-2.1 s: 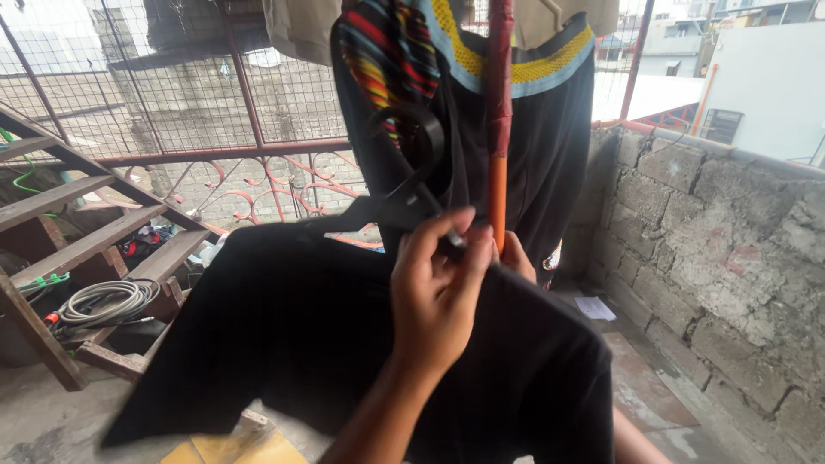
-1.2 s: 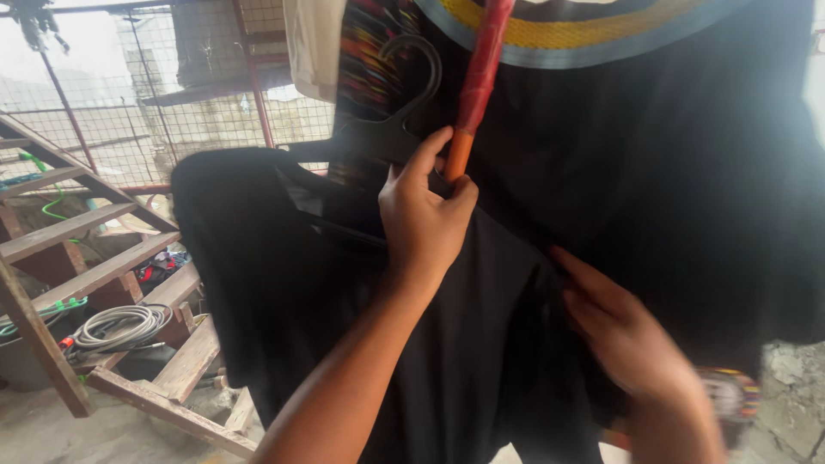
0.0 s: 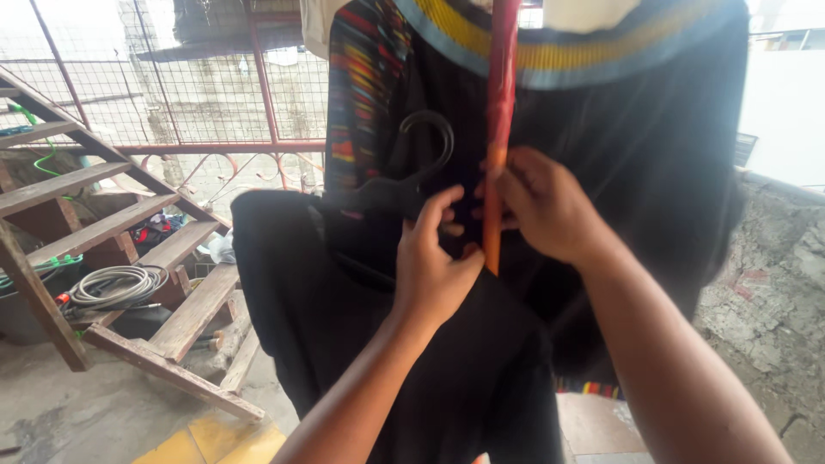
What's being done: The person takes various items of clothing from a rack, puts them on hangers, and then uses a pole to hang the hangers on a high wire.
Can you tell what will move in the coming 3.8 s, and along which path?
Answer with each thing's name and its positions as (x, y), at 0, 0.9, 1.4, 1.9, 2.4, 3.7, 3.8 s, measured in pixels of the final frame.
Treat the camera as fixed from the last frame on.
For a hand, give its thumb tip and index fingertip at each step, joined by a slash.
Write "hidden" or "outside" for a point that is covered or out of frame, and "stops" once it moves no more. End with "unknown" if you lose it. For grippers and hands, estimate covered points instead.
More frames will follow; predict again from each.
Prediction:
orange pole with metal hook: (496, 161) outside outside outside outside outside outside
black T-shirt: (387, 367) (359, 287) (378, 196) (347, 179) (281, 143) (366, 110) (367, 109)
black plastic hanger: (387, 196) (367, 81) outside outside outside outside outside
black shorts with colorful trim: (567, 161) outside outside outside outside hidden hidden
left hand: (483, 247)/(457, 190) (488, 139)/(467, 78) outside outside outside outside outside
right hand: (494, 174)/(482, 174) (478, 33)/outside outside outside outside outside outside

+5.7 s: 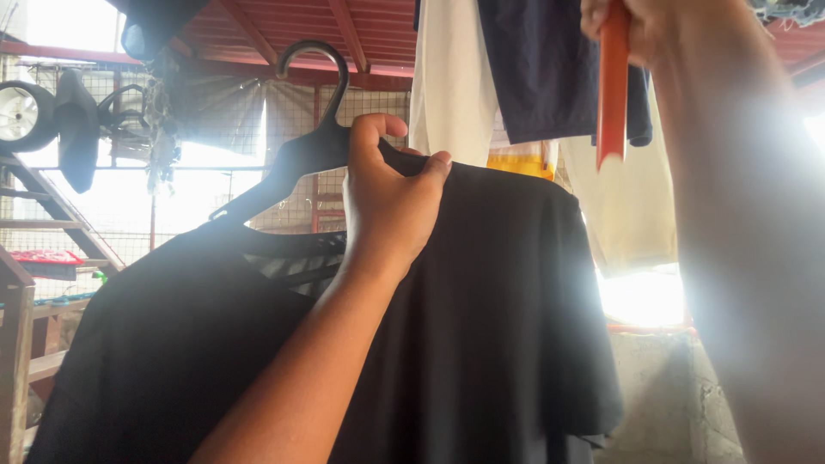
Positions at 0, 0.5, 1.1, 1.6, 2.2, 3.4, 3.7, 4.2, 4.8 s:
orange pole with metal hook: (614, 71) (558, 185) (412, 341) outside outside hidden hidden hidden hidden
black T-shirt: (380, 361) (344, 456) outside outside hidden hidden hidden hidden hidden
black plastic hanger: (318, 148) (302, 216) (191, 327) outside hidden hidden hidden hidden hidden
left hand: (441, 156)/(402, 130) (403, 223)/(383, 202) (248, 421)/(211, 329) outside unknown
right hand: outside (550, 217)/(534, 203) (402, 436)/(379, 415) outside outside unknown

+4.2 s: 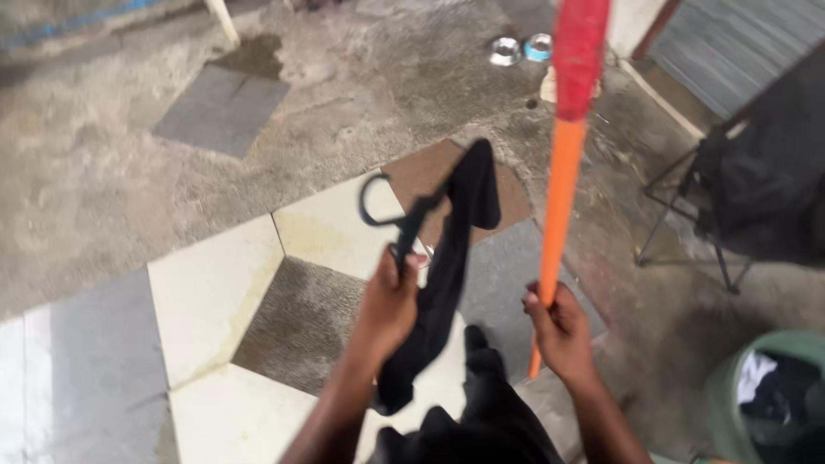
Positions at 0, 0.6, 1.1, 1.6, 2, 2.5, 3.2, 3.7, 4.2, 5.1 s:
orange pole with metal hook: (563, 174) (395, 2) outside outside outside outside outside outside outside hidden
black T-shirt: (445, 284) (383, 75) outside outside outside outside outside outside outside hidden
black plastic hanger: (414, 222) (342, 52) outside outside outside outside outside outside hidden hidden
left hand: (413, 258)/(412, 258) (361, 97)/(333, 69) outside outside outside outside outside outside outside unknown
right hand: (529, 300)/(527, 293) (433, 93)/(428, 91) (343, 8)/(340, 8) outside outside outside outside outside outside outside

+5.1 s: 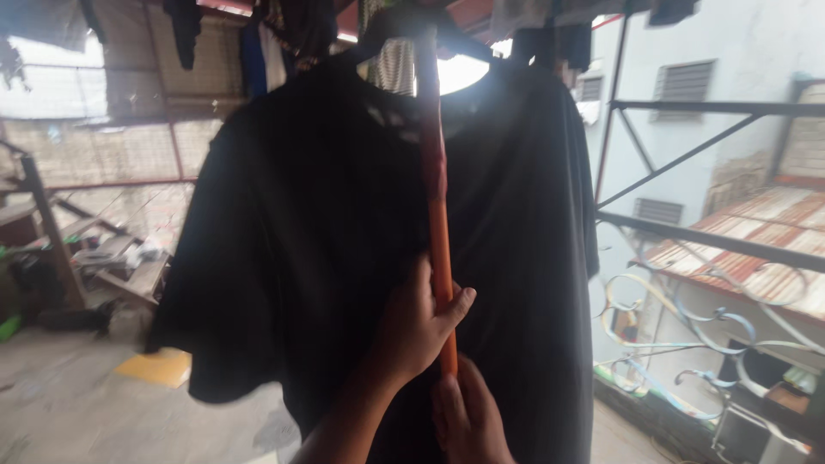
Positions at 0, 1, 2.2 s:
orange pole with metal hook: (440, 238) (407, 171) outside
black T-shirt: (387, 271) (386, 152) outside
left hand: (471, 283)/(453, 254) (424, 127)/(414, 109) (339, 23)/outside
right hand: (446, 371)/(438, 350) (396, 270)/(407, 234) (418, 10)/outside

